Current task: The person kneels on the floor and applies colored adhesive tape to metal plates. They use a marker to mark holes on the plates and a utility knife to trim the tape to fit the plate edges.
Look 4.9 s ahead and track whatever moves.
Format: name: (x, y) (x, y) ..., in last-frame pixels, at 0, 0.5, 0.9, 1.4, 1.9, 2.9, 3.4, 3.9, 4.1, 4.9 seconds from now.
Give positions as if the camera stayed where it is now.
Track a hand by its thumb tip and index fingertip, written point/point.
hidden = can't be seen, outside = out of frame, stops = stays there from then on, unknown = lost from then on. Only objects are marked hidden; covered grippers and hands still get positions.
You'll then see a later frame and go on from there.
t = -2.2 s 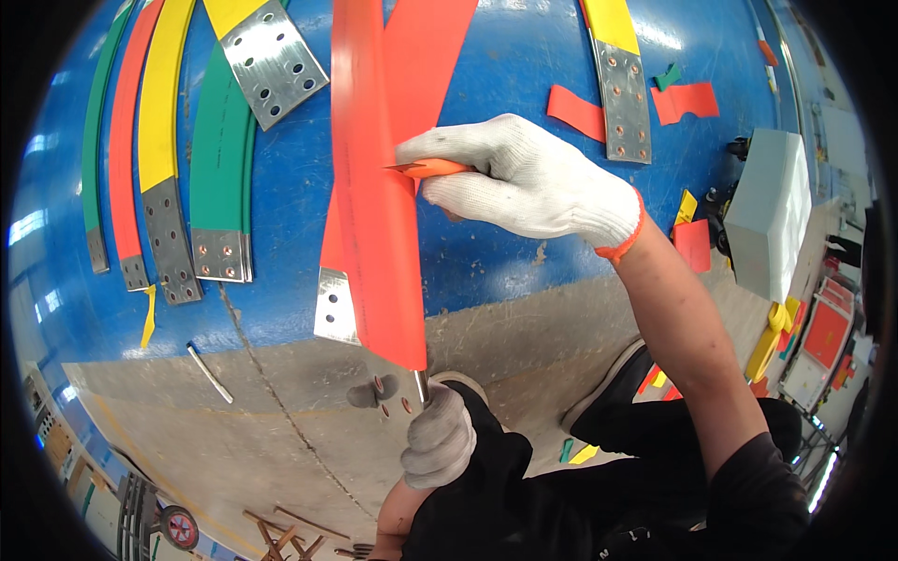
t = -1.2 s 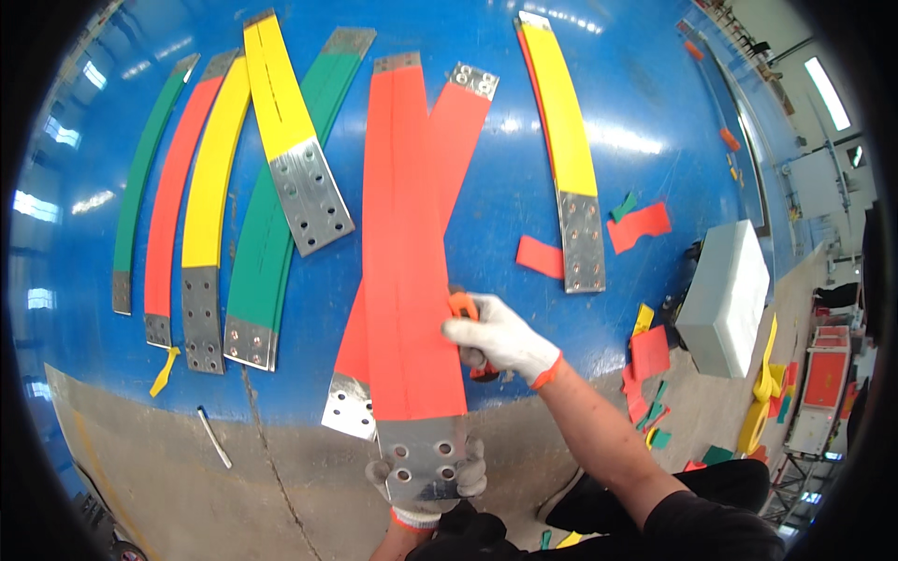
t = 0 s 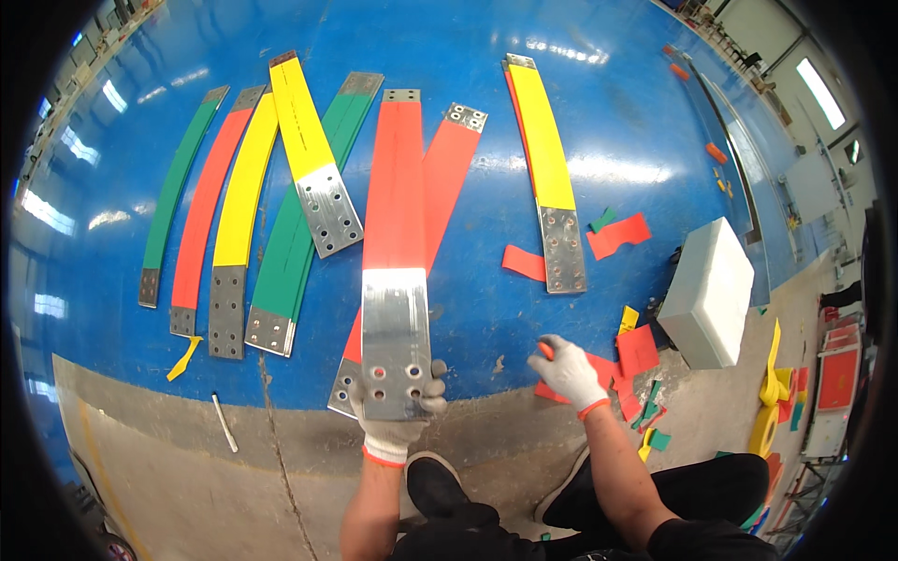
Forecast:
orange utility knife: (547, 352) (545, 362) (528, 366) (513, 364) (478, 407) (407, 298) (392, 299) stops
red-sleeved metal plate: (396, 231) (363, 181) (350, 179) (349, 195) stops
left hand: (346, 377)/(416, 341) (294, 293)/(318, 271) (284, 302)/(288, 294) (329, 390)/(293, 373) (408, 417)/(351, 376) (384, 418)/(328, 391) stops
right hand: (531, 359)/(544, 339) (528, 366)/(540, 350) (511, 369)/(522, 357) (496, 370)/(500, 366) (455, 394)/(453, 392) (408, 312)/(408, 293) (396, 309)/(399, 294) stops

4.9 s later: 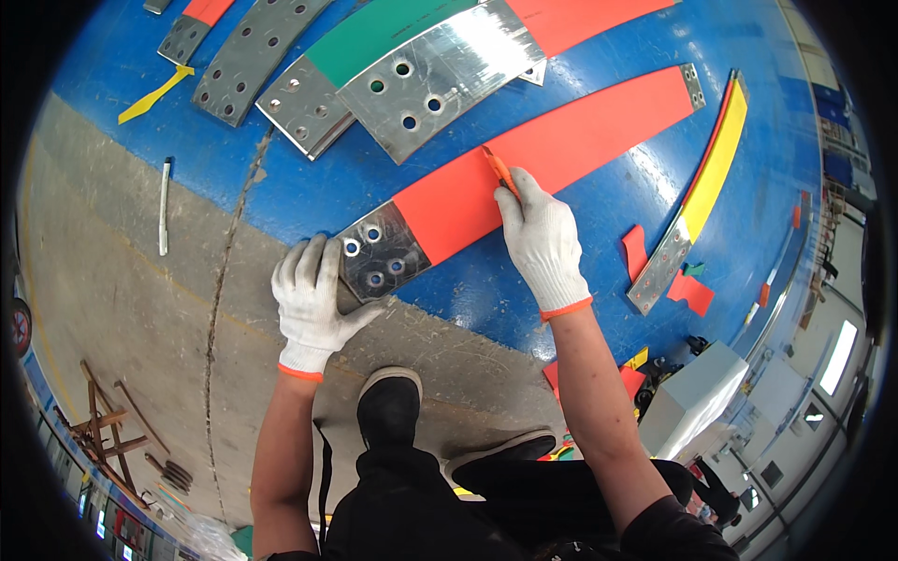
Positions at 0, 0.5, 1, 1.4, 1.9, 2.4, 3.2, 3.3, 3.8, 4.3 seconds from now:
orange utility knife: (502, 173) (500, 171) (500, 175) (500, 176) (514, 203) (531, 254) (518, 240) (515, 238) (511, 242) (448, 346)
left hand: (380, 301)/(333, 240) (379, 300)/(334, 240) (377, 297)/(334, 238) (376, 298)/(333, 238) (377, 298)/(332, 239) (375, 299)/(333, 234) (416, 321)/(406, 283) (410, 316)/(402, 283) (409, 306)/(402, 284) (418, 303)/(398, 267)
right hand: (500, 192)/(513, 174) (501, 188)/(514, 184) (500, 195)/(512, 185) (499, 196)/(512, 181) (512, 223)/(524, 209) (529, 269)/(538, 252) (506, 256)/(517, 256) (502, 253)/(515, 255) (489, 259)/(504, 269) (443, 356)/(456, 360)

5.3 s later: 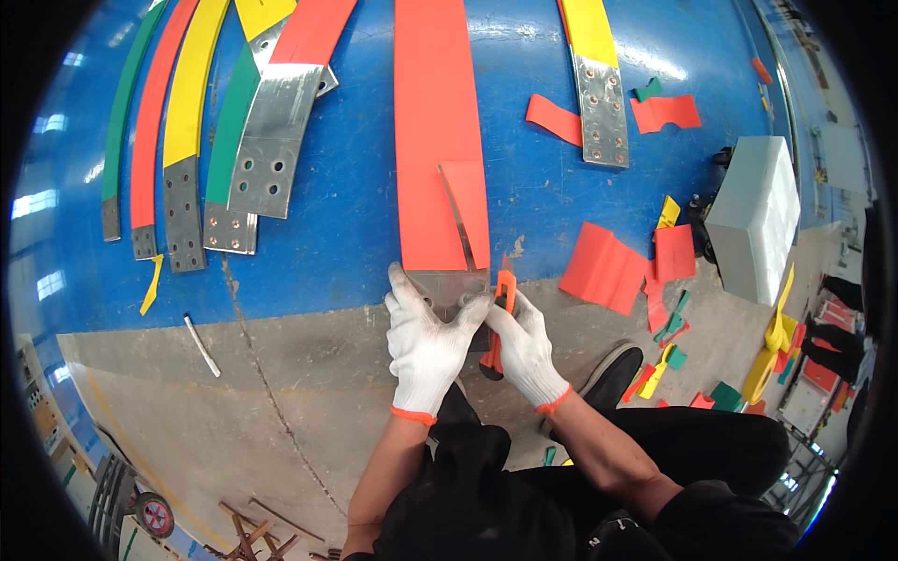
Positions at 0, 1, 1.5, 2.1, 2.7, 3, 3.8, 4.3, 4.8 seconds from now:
orange utility knife: (501, 316) (452, 226) (445, 229) (384, 228) (405, 227) (412, 226) (470, 227) (535, 229) (499, 231)
red-sleeved metal plate: (438, 119) (418, 160) (422, 160) (390, 153) (405, 157) (412, 158) (415, 169) (424, 173) (429, 179)
left hand: (481, 300)/(390, 265) (476, 389)/(446, 328) (479, 385)/(439, 325) (404, 411)/(476, 354) (401, 408)/(494, 366) (405, 406)/(498, 368) (391, 398)/(486, 346) (392, 397)/(494, 334) (397, 389)/(484, 362)
right hand: (486, 302)/(478, 290) (460, 237)/(447, 221) (455, 236)/(465, 225) (395, 239)/(414, 219) (415, 238)/(440, 219) (422, 238)/(446, 221) (477, 238)/(502, 225) (521, 239)/(531, 238) (465, 234)/(450, 200)

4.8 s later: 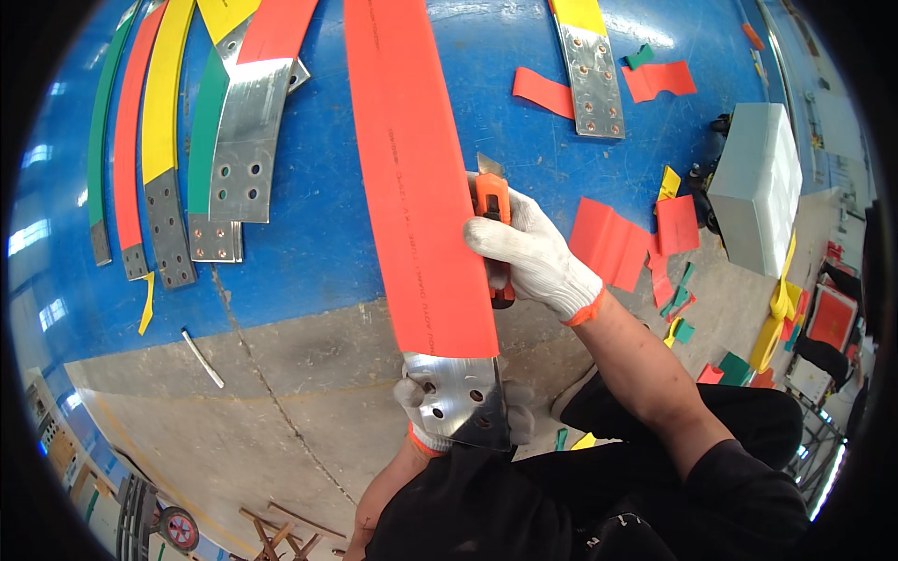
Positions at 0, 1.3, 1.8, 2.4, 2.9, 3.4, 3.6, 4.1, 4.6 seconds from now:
orange utility knife: (492, 217) (429, 202) (414, 204) (404, 209) (493, 200) (513, 210) (542, 232) (509, 220) (351, 364)
red-sleeved metal plate: (414, 168) (375, 178) (376, 165) (386, 164) (393, 115) (379, 104) (390, 102) (413, 104) (415, 112)
left hand: (400, 388)/(488, 353) (405, 388)/(440, 402) (409, 393)/(456, 389) (427, 389)/(449, 375) (435, 371)/(451, 344) (403, 359)/(423, 355) (420, 363)/(430, 369) (430, 359)/(430, 346) (433, 328)/(434, 320)
right hand: (456, 225)/(439, 187) (445, 220)/(405, 211) (449, 219)/(404, 206) (467, 201)/(439, 202) (493, 211)/(494, 210) (501, 218)/(498, 215) (487, 215)/(463, 199) (449, 228)/(442, 216) (336, 388)/(349, 364)

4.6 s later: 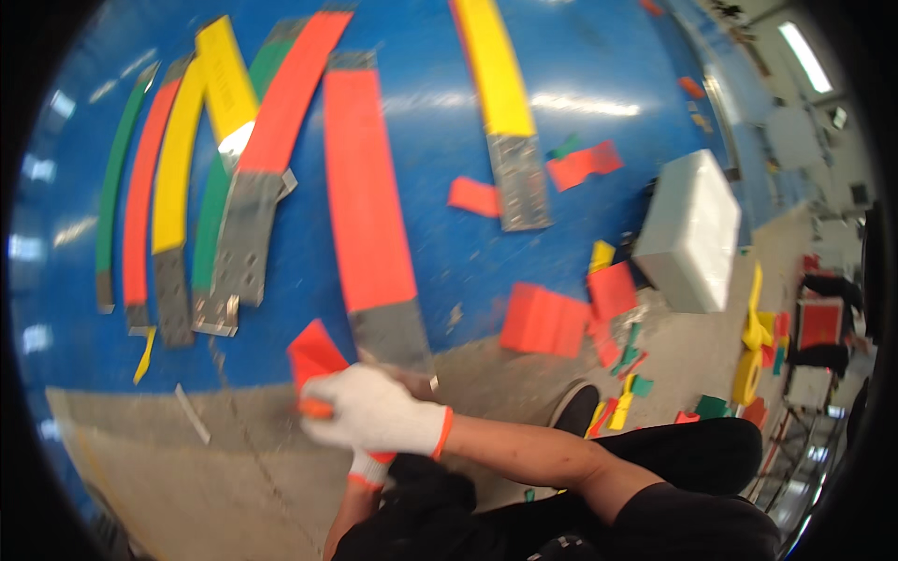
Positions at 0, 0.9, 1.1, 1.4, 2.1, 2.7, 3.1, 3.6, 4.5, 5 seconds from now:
orange utility knife: (317, 410) (444, 322) (454, 340) (469, 375) (567, 229) (579, 209) stops
red-sleeved metal plate: (368, 224) (384, 237) (381, 241) (387, 253) (354, 169) (359, 160) stops
red sleeve offcut: (316, 356) (473, 392) stops
left hand: (394, 400)/(395, 394) (425, 408)/(426, 397) (428, 422)/(428, 413) (437, 444)/(441, 436) (341, 308)/(327, 324) (335, 307)/(314, 320) (349, 303)/(342, 312) (274, 360)/(263, 354) (149, 316)/(144, 322) (144, 309)/(144, 325)
right hand: (308, 433)/(318, 417) (420, 338)/(433, 325) (425, 346)/(419, 342) (438, 374)/(447, 383) (562, 237)/(568, 228) (595, 167)/(603, 146) (605, 240)/(605, 231) (416, 166)/(417, 171) (148, 320)/(161, 314) (154, 321)/(168, 320)

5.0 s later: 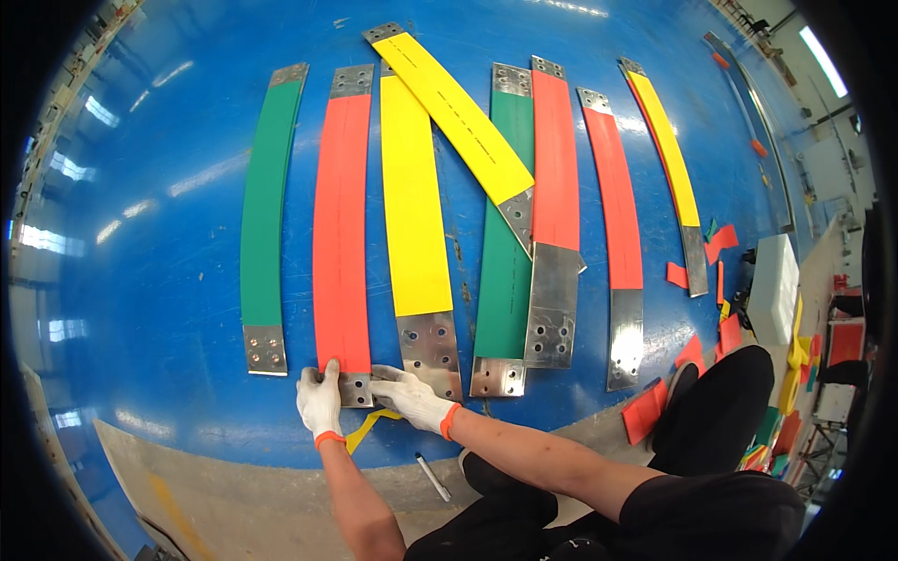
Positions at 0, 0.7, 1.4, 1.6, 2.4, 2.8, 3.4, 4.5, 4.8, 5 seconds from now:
red-sleeved metal plate: (341, 227) (394, 302) (458, 342) (460, 336) (569, 375) (674, 422) (741, 374) (711, 302) (686, 308) (690, 305)
left hand: (333, 363)/(321, 378) (356, 440)/(359, 451) (365, 372)/(435, 325) (365, 332)/(437, 281) (472, 402)/(464, 293) outside outside (635, 513)/(623, 499) (618, 494)/(616, 481) (633, 478)/(632, 461)
right hand: (368, 381)/(367, 373) (409, 459)/(397, 443) (467, 491)/(449, 472) (492, 483)/(470, 463) (659, 422)/(637, 413) (669, 357)/(663, 343) (651, 276)/(651, 283) (684, 152)/(678, 138) (669, 329)/(655, 331) (658, 339)/(642, 330)

